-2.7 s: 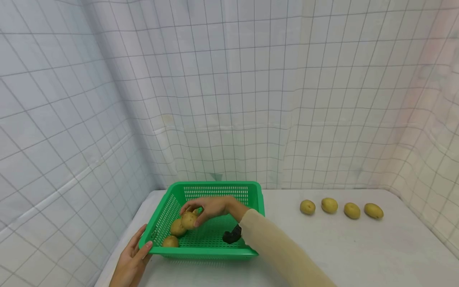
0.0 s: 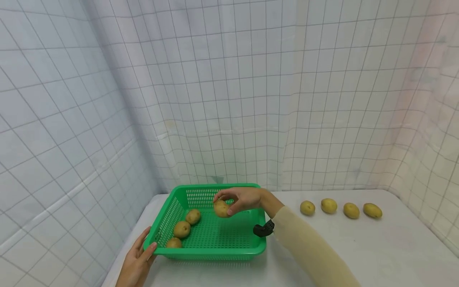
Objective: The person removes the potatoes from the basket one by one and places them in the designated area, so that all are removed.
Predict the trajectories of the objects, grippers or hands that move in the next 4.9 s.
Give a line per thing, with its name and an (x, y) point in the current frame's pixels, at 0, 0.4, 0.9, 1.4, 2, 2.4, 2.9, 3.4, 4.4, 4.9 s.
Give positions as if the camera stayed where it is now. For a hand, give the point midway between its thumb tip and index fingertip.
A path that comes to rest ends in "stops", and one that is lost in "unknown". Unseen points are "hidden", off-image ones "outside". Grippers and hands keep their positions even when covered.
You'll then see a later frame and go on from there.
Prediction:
yellow potato: (222, 208) (228, 207) (237, 207) (249, 204) (263, 203) (275, 206) (285, 210) (298, 220) (316, 232) (317, 231)
right hand: (213, 208) (219, 208) (227, 207) (239, 203) (253, 202) (264, 205) (275, 210) (288, 219) (308, 231) (309, 229)

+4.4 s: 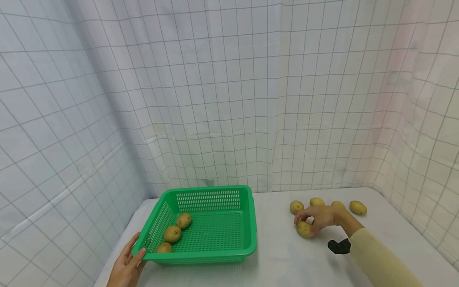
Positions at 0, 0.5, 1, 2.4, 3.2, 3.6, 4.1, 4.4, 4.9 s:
right hand: (298, 229) (298, 228) (296, 222) (269, 212) (255, 211) (248, 211) (240, 211) (235, 212) (223, 214)

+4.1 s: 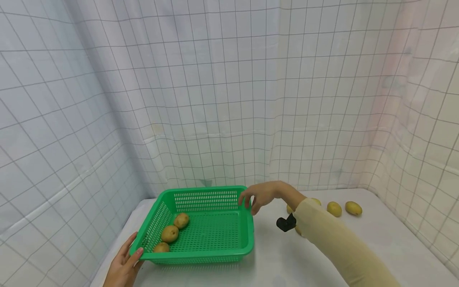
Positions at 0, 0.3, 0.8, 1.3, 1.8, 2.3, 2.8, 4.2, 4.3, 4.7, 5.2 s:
right hand: (237, 211) (232, 212) (221, 214) (208, 219) (194, 219) (182, 213) (173, 220) (177, 222) (176, 220) (174, 214) (174, 214)

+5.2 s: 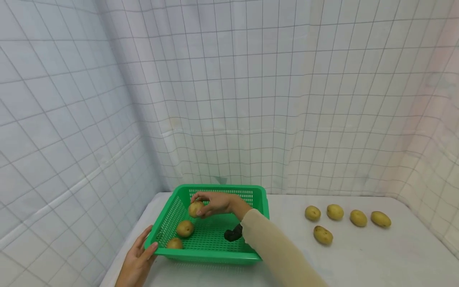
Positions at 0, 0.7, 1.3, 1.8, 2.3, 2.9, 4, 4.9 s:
yellow potato: (196, 209) (207, 202) (225, 203) (236, 203) (251, 200) (268, 200) (313, 220) (335, 220)
right hand: (187, 210) (197, 202) (215, 202) (226, 203) (240, 200) (256, 198) (300, 219) (321, 218)

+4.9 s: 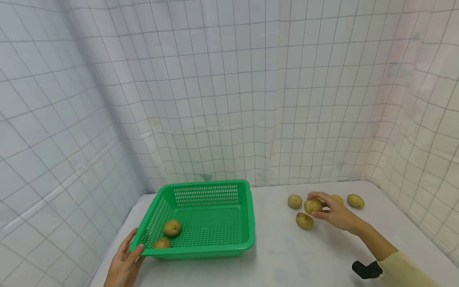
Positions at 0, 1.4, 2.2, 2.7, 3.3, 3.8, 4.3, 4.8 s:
yellow potato: (313, 206) (324, 220) stops
right hand: (301, 206) (311, 218) (312, 214) (310, 209) (299, 206) (286, 202) (274, 201) (261, 198)

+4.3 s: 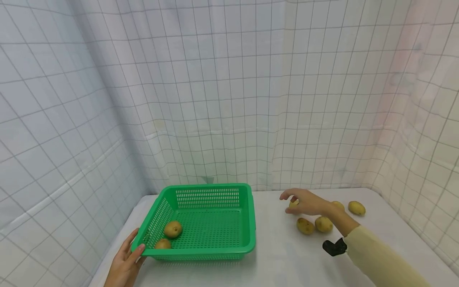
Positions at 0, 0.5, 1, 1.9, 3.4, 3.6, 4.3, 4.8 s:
right hand: (275, 205) (262, 201) (244, 200) (208, 202) (165, 231) (166, 232) (166, 234) (165, 228)

